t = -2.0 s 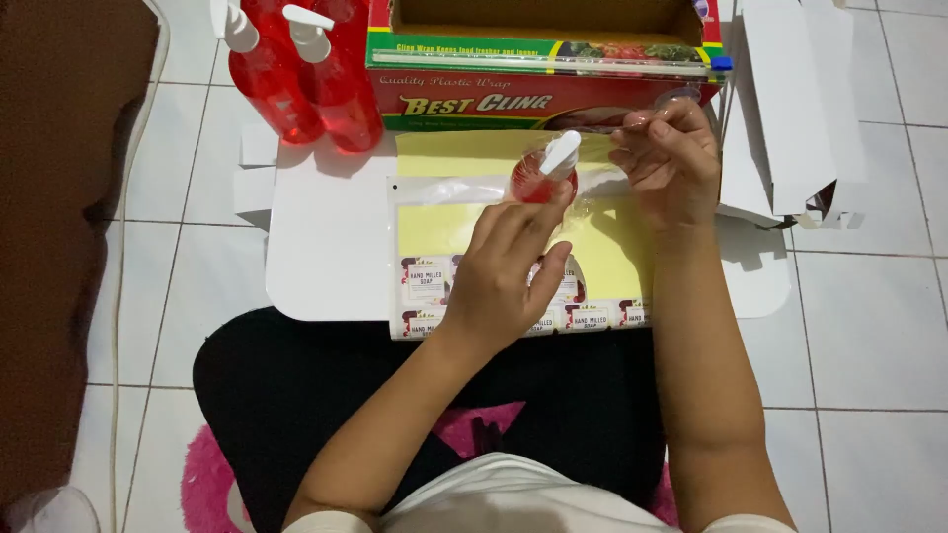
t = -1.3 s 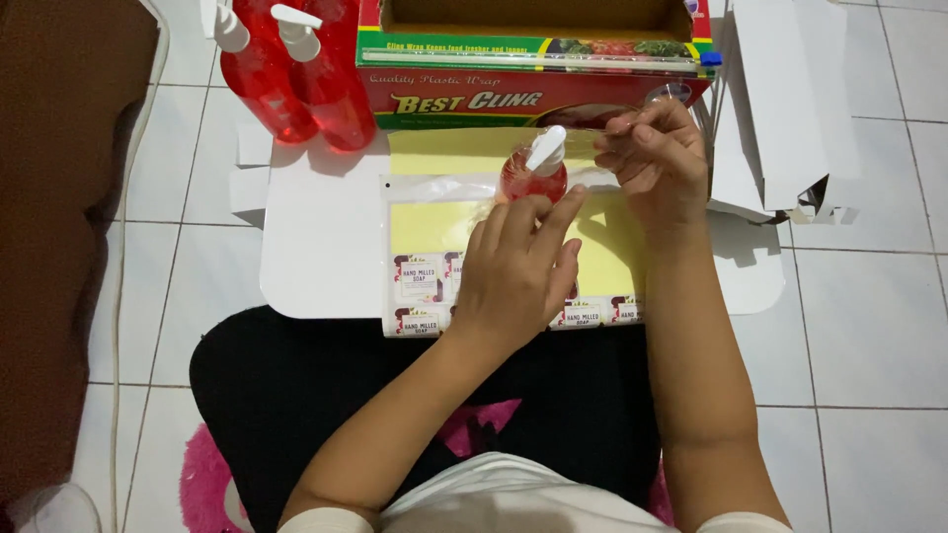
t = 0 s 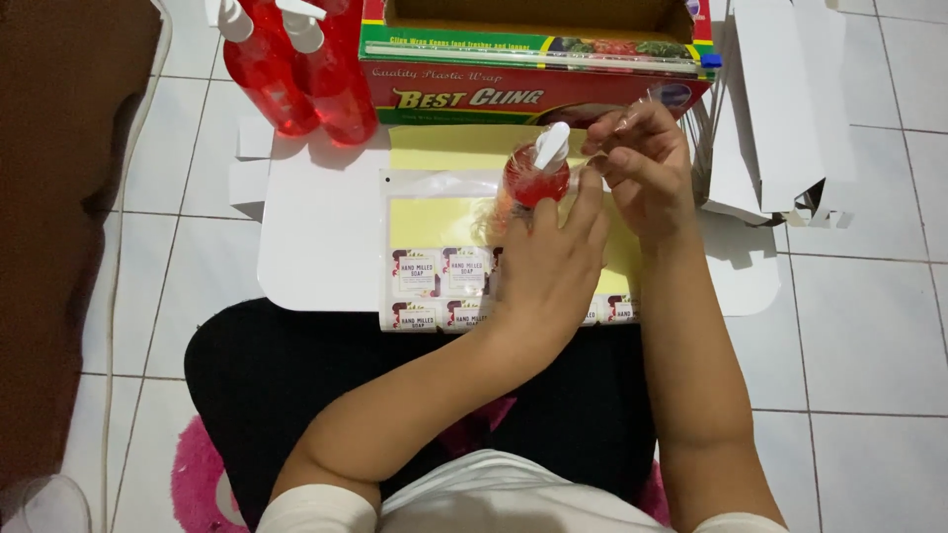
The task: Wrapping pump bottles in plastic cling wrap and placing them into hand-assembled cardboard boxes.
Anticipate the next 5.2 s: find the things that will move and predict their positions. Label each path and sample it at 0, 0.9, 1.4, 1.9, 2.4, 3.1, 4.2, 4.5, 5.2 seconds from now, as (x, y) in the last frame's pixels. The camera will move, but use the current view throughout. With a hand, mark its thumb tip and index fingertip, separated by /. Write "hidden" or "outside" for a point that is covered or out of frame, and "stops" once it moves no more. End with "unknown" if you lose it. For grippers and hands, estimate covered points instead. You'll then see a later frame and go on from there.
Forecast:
sheet of clear cling wrap: (569, 163) (563, 180) (557, 189) (551, 187) (552, 184) (554, 181) (577, 177) (581, 173) (576, 182)
left hand: (572, 240)/(579, 192) (514, 195)/(527, 143) (493, 242)/(477, 198) (520, 251)/(513, 232) (527, 244)/(516, 237) (537, 249)/(540, 222) (546, 202)/(545, 123) (565, 188)/(543, 127) (570, 185)/(538, 132)
right hand: (615, 160)/(630, 130) (579, 168)/(612, 136) (581, 164)/(616, 132) (571, 157)/(606, 135) (572, 154)/(602, 138) (574, 149)/(601, 136) (608, 140)/(639, 121) (660, 107)/(654, 111) (639, 174)/(642, 187)

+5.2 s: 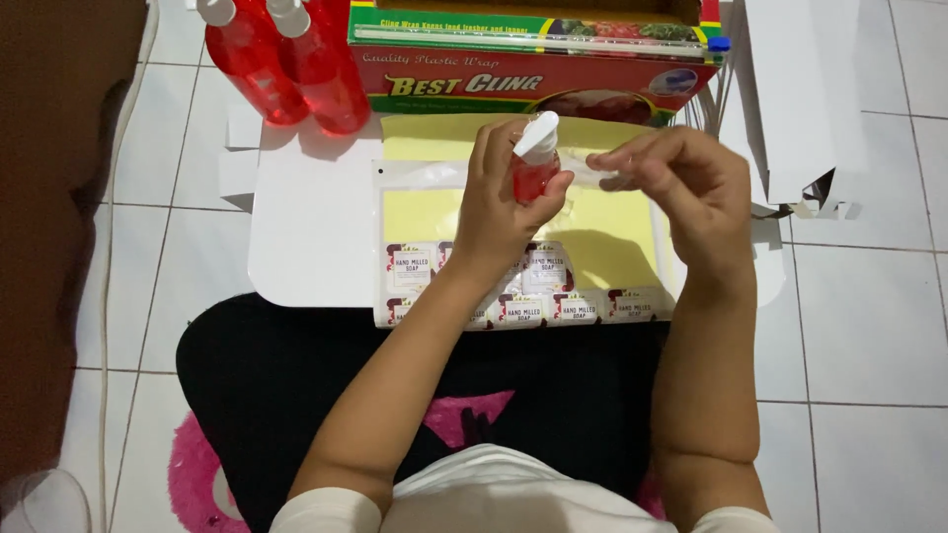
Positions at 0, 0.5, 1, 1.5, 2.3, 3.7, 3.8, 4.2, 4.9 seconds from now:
sheet of clear cling wrap: (575, 173) (573, 177) (568, 186) (536, 198) (510, 194) (505, 182) stops
left hand: (568, 177)/(537, 122) (568, 174)/(538, 127) (571, 177)/(541, 129) (515, 161)/(504, 106) (519, 225)/(501, 197) (496, 152)/(491, 135) (500, 148)/(498, 124) (504, 151)/(501, 128) (511, 148)/(521, 133)
right hand: (640, 166)/(642, 180) (631, 203)/(613, 207) (633, 197)/(611, 208) (525, 233)/(523, 208) (543, 237)/(502, 200) (529, 201)/(527, 136) (524, 206)/(528, 135) (522, 216)/(533, 145) (514, 225)/(530, 142)

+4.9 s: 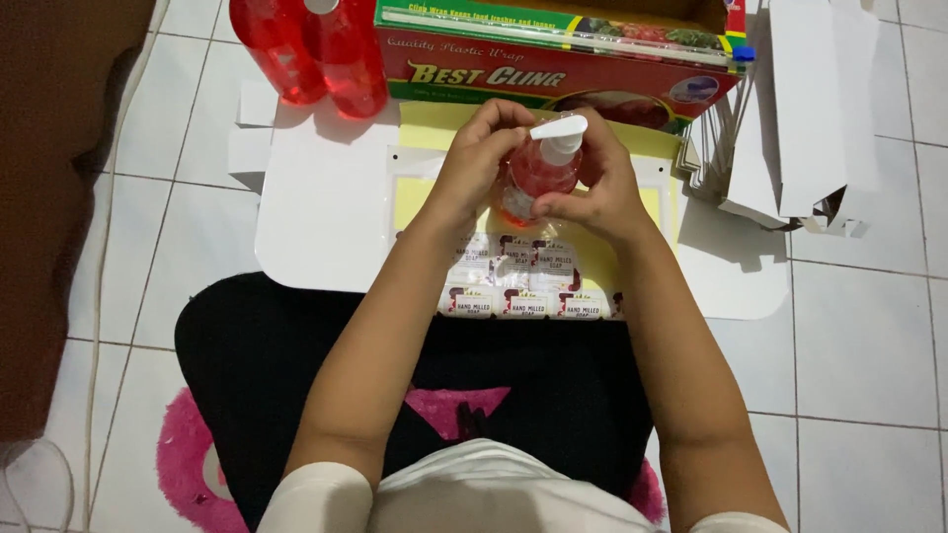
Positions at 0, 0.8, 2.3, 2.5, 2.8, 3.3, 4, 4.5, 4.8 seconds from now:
red soap pump bottle: (539, 170) (536, 171) (465, 139) (470, 140) (468, 136) (460, 130) (457, 129) (444, 124) (449, 126)
sheet of clear cling wrap: (526, 173) (527, 179) (497, 160) (500, 161) (503, 160) (483, 161) (474, 157) stops
left hand: (526, 138)/(537, 123) (505, 90)/(520, 80) (440, 113)/(442, 83) (454, 120)/(450, 86) (462, 123)/(445, 88) (446, 115)/(433, 88) (502, 142)/(434, 85) (479, 127)/(410, 79) (488, 136)/(417, 82)
right hand: (526, 216)/(546, 133) (530, 200)/(545, 127) (535, 160)/(541, 156) (531, 174)/(544, 151) (550, 159)/(550, 154) (534, 214)/(533, 210) (512, 235)/(503, 213) (531, 160)/(531, 159) (525, 179)/(525, 174)

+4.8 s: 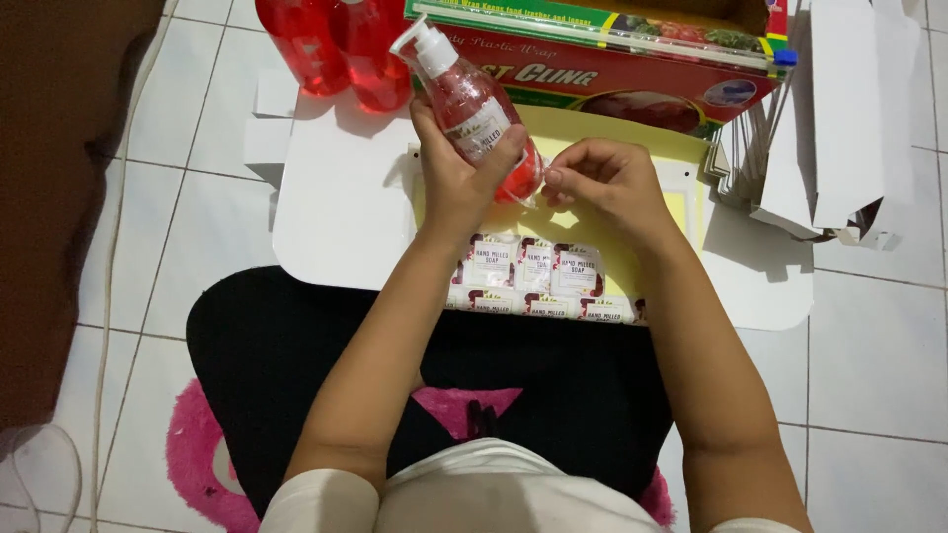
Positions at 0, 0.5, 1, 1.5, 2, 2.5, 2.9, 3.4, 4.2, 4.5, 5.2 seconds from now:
red soap pump bottle: (477, 121) (473, 122) (468, 124) (475, 127) (489, 126) (510, 131) (521, 135) (550, 142) (610, 116) stops
sheet of clear cling wrap: (501, 154) (498, 152) (495, 152) (498, 153) (506, 152) (514, 149) (521, 151) (545, 155) (587, 132) stops
left hand: (517, 133)/(447, 75) (511, 136)/(423, 76) (516, 133)/(434, 77) (524, 134)/(449, 78) (525, 142)/(461, 77) (550, 166)/(492, 70) (550, 169)/(508, 73) (575, 194)/(535, 72) (520, 151)/(525, 125) (520, 153)/(523, 129) (522, 151)/(520, 132)
right hand: (550, 179)/(549, 173) (554, 190)/(551, 189) (549, 195)/(544, 198) (531, 213)/(544, 210) (544, 206)/(568, 168) (536, 220)/(557, 176) (529, 225)/(558, 175) (544, 223)/(558, 115) (570, 186)/(626, 82) (574, 187)/(630, 85) (550, 183)/(623, 91)

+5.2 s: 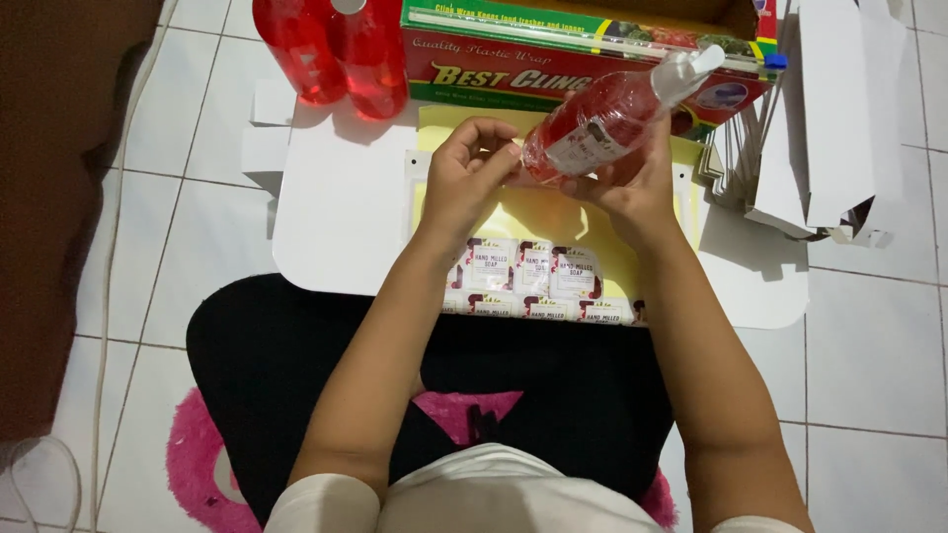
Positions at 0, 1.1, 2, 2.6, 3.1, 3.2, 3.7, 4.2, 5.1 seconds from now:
red soap pump bottle: (603, 124) (601, 126) (578, 117) (576, 122) (578, 125) (577, 126) (591, 116) (567, 131) (545, 165)
sheet of clear cling wrap: (578, 141) (578, 142) (568, 135) (567, 140) (569, 143) (567, 144) (581, 133) (562, 146) (543, 176)
left hand: (517, 153)/(514, 134) (524, 152)/(524, 151) (555, 212)/(542, 114) (546, 211)/(543, 111) (550, 205)/(540, 113) (547, 199)/(539, 110) (499, 194)/(538, 117) (492, 174)/(517, 114) (509, 211)/(523, 126)
right hand: (545, 184)/(616, 92) (552, 183)/(620, 98) (558, 194)/(590, 87) (554, 206)/(580, 94) (540, 206)/(585, 99) (541, 204)/(585, 101) (552, 197)/(595, 95) (539, 211)/(577, 101) (540, 224)/(556, 126)

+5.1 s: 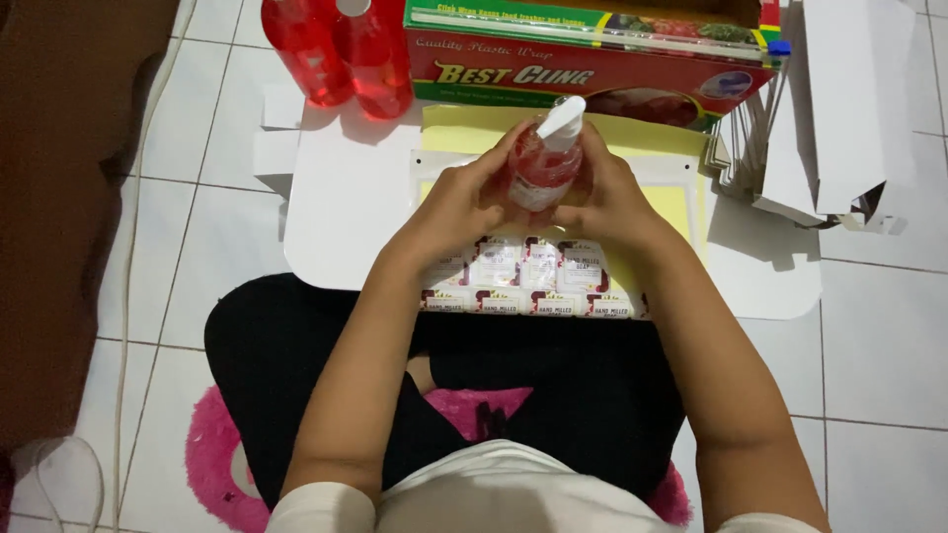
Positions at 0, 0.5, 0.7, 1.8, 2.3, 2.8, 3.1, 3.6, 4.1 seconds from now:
left hand: (510, 211)/(520, 127) (533, 215)/(523, 125) (535, 216)/(523, 126) (497, 215)/(519, 125) (550, 217)/(508, 97) (566, 201)/(530, 108) (561, 209)/(532, 111) (541, 218)/(525, 121) (544, 220)/(521, 128)
right hand: (541, 223)/(553, 125) (545, 218)/(558, 134) (540, 216)/(553, 128) (544, 221)/(548, 163) (548, 220)/(552, 155) (552, 225)/(568, 121) (542, 212)/(582, 92) (528, 197)/(555, 111) (522, 198)/(558, 110)

